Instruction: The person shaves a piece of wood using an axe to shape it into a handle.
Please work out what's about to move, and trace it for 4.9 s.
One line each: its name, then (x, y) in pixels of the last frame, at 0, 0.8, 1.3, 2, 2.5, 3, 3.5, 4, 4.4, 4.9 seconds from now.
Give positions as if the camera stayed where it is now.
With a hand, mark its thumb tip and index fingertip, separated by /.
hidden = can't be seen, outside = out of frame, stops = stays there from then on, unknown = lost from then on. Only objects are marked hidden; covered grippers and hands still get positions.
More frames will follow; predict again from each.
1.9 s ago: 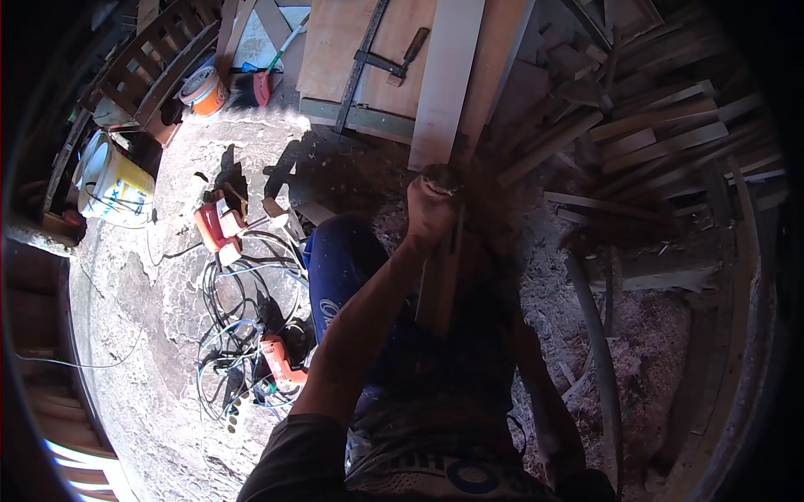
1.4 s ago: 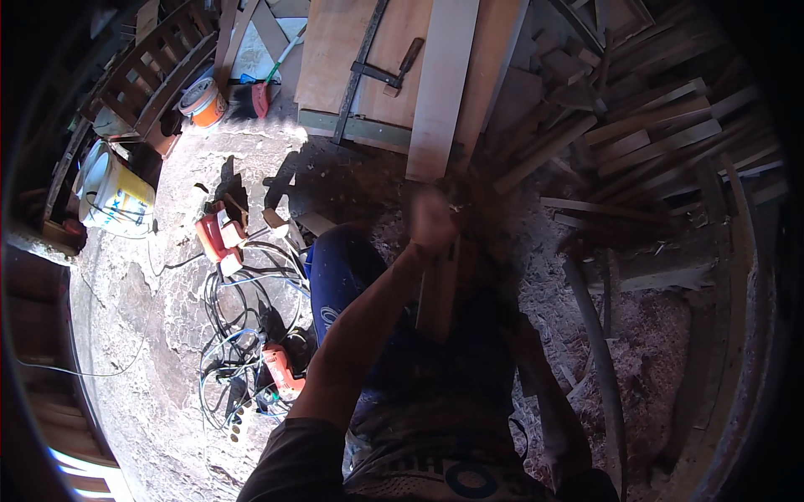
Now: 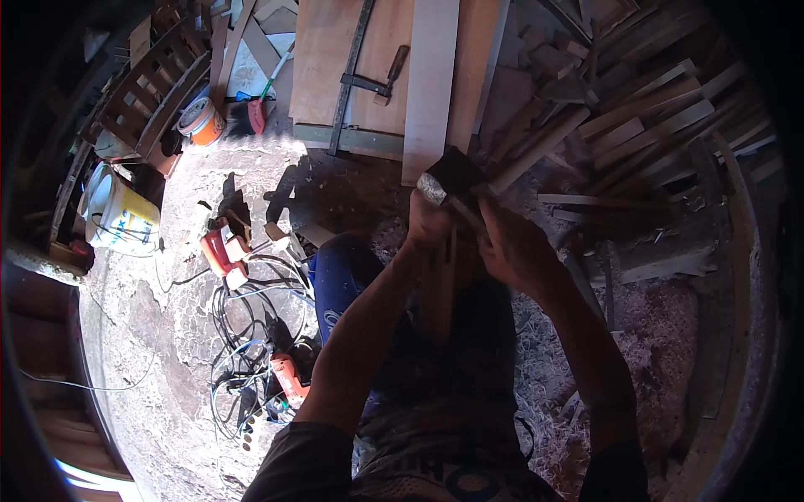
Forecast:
wooden-handled chisel: (435, 206) hidden hidden (427, 188) (427, 184) (438, 188) (435, 188) (433, 187) (433, 186) hidden
small axe with wooden handle: (462, 196) (456, 200) (457, 200) (479, 211) (481, 214) (485, 218) (475, 214) (470, 168) (458, 186) (457, 190)
left hand: (464, 195)/(463, 177) (460, 196)/(461, 177) (459, 199)/(460, 180) (451, 193)/(451, 192) (455, 188)/(454, 181) (463, 194)/(460, 182) (465, 194)/(461, 181) (459, 192)/(458, 183) (460, 185)/(462, 174) (464, 179)/(466, 172)
right hand: (484, 237)/(480, 196) (482, 235)/(479, 200) (479, 243)/(478, 205) (480, 245)/(492, 198) (484, 251)/(494, 207) (489, 256)/(497, 213) (484, 254)/(491, 211) (489, 214)/(492, 161) (488, 222)/(485, 183) (484, 221)/(477, 182)

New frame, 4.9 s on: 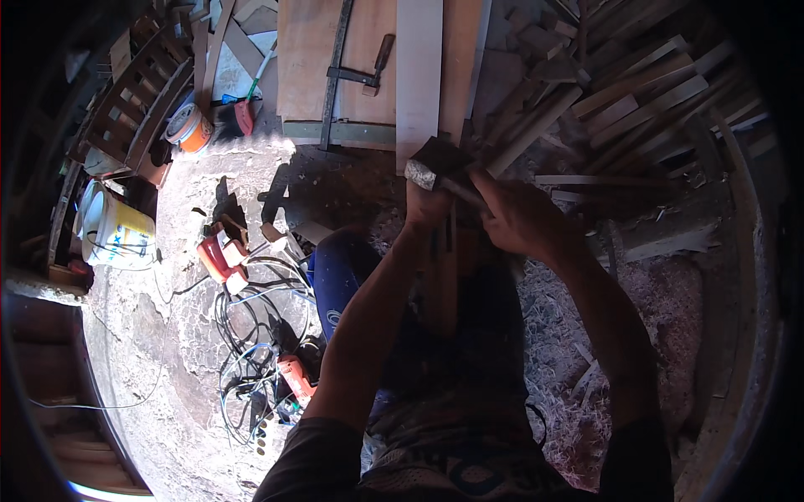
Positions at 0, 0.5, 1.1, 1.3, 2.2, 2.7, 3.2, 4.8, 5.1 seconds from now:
wooden-handled chisel: hidden hidden (459, 189) (408, 173) (426, 175) (434, 177) (423, 178) (431, 172) (435, 174)
small axe with wooden handle: (452, 178) (453, 182) (539, 244) (535, 259) (534, 259) (507, 240) (495, 226) (460, 162) (460, 143)
left hand: (458, 166)/(460, 159) (463, 187)/(464, 182) (472, 186)/(473, 185) (437, 171)/(435, 172) (452, 177)/(452, 174) (456, 179)/(457, 177) (451, 183)/(450, 173) (456, 172)/(454, 168) (460, 177)/(459, 169)
right hand: (482, 208)/(472, 169) (490, 207)/(481, 171) (519, 288)/(532, 245) (516, 301)/(529, 261) (516, 301)/(525, 267) (508, 278)/(518, 230) (502, 263)/(507, 215) (490, 204)/(488, 153) (492, 199)/(488, 149)

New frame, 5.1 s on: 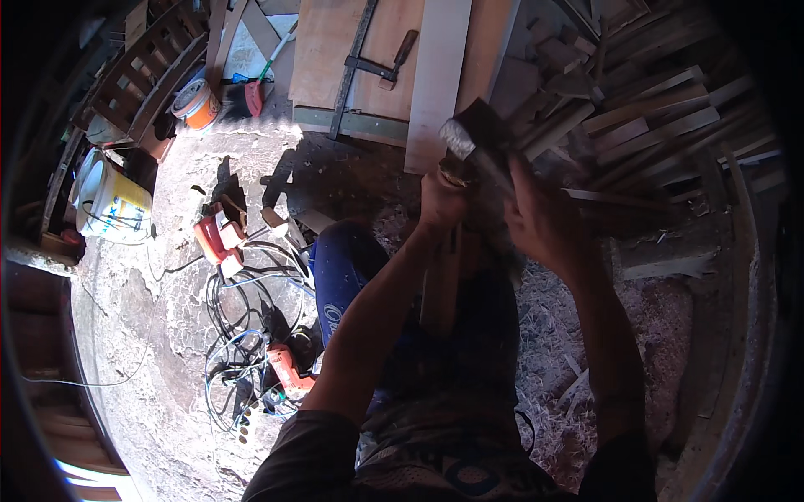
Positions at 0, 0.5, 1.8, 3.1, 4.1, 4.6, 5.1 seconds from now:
wooden-handled chisel: (454, 176) (447, 168) (453, 221) (440, 208) (464, 217) (454, 219) (445, 220)
small axe with wooden handle: (487, 148) (563, 66) (485, 188) (504, 266) (531, 253) (474, 236) (680, 225)
left hand: (478, 181)/(477, 173) (467, 173)/(468, 171) (481, 242)/(479, 229) (474, 211)/(471, 202) (489, 227)/(488, 219) (475, 241)/(475, 223) (474, 245)/(475, 229)
right hand: (511, 207)/(514, 157) (536, 131)/(547, 81) (503, 229)/(507, 189) (488, 294)/(505, 265) (504, 310)/(517, 258) (498, 288)/(505, 236) (570, 259)/(605, 204)

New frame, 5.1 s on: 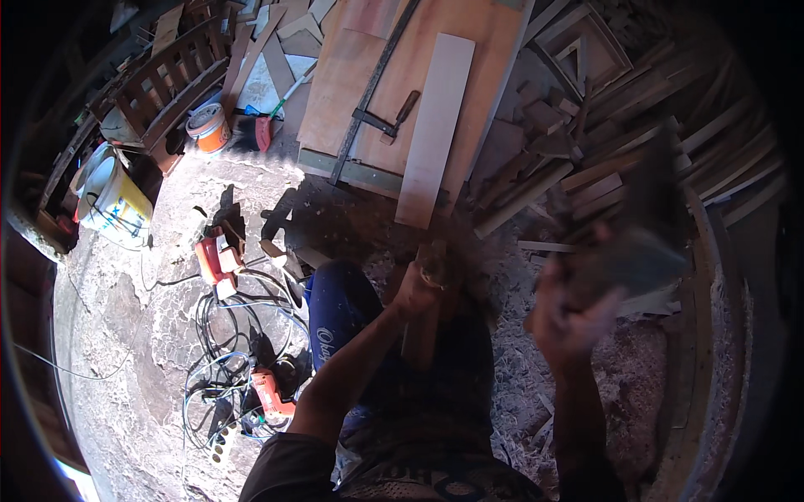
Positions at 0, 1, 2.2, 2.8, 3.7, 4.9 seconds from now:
wooden-handled chisel: (432, 264) (449, 236) (438, 234) (430, 234) hidden (438, 238)
small axe with wooden handle: (622, 251) (450, 333) (449, 334) (501, 284) (464, 236) (462, 230)
left hand: (456, 286)/(458, 273) (474, 243)/(471, 233) (460, 238)/(457, 236) (458, 239)/(455, 237) (463, 230)/(466, 220) (464, 231)/(464, 222)
right hand: (532, 285)/(559, 241) (443, 365)/(447, 347) (445, 363)/(447, 344) (484, 318)/(500, 282) (487, 275)/(486, 240) (487, 264)/(485, 222)

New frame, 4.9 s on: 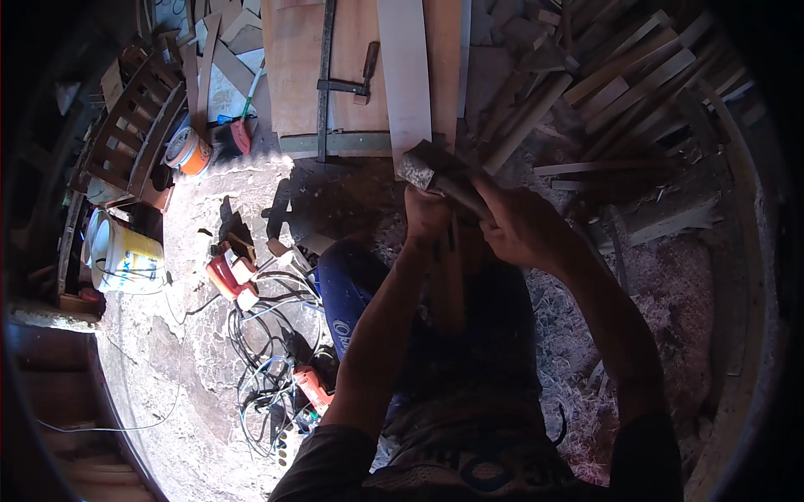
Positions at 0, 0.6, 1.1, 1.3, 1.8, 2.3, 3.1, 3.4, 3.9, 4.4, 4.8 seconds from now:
wooden-handled chisel: (431, 192) (432, 191) (424, 172) (421, 165) (419, 210) (379, 167) (445, 205) (463, 202) (431, 214) (433, 218) (435, 222)
small axe with wooden handle: (448, 181) (449, 177) (452, 192) (456, 89) (505, 209) (459, 278) (501, 254) (520, 224) (526, 218) (455, 234) (763, 241)
left hand: (457, 176)/(455, 166) (450, 179)/(452, 174) (457, 176)/(457, 171) (442, 170)/(443, 166) (447, 212)/(445, 211) (420, 159)/(413, 161) (470, 208)/(466, 195) (484, 209)/(480, 195) (458, 220)/(457, 207) (465, 238)/(463, 221) (458, 233)/(457, 224)
right hand: (489, 212)/(472, 165) (494, 212)/(477, 171) (498, 220)/(478, 183) (484, 157)/(473, 100) (500, 246)/(505, 208) (497, 291)/(481, 275) (487, 282)/(497, 250) (496, 260)/(508, 228) (503, 279)/(515, 226) (489, 282)/(486, 234) (569, 213)/(621, 139)

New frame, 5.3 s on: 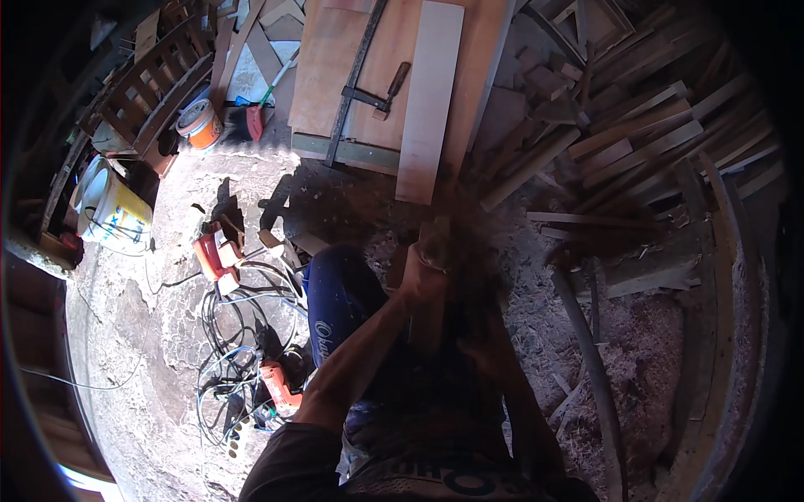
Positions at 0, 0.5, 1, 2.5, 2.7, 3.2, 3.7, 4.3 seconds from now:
wooden-handled chisel: (435, 254) (442, 163) (433, 208) (436, 213) (430, 211) (433, 206) (436, 201) (431, 199)
small axe with wooden handle: (477, 304) (452, 331) (452, 327) (502, 250) (493, 229) (454, 210) (473, 150) (552, 126)
left hand: (456, 246)/(453, 235) (478, 181)/(472, 171) (461, 211)/(459, 206) (461, 218)/(458, 213) (459, 220)/(455, 207) (460, 217)/(459, 198) (459, 208)/(458, 202) (453, 204)/(453, 203)
right hand: (460, 342)/(473, 314) (448, 361)/(458, 333) (447, 361)/(457, 332) (482, 293)/(497, 252) (486, 273)/(502, 224) (480, 260)/(481, 216) (493, 227)/(492, 176) (515, 169)/(526, 108)

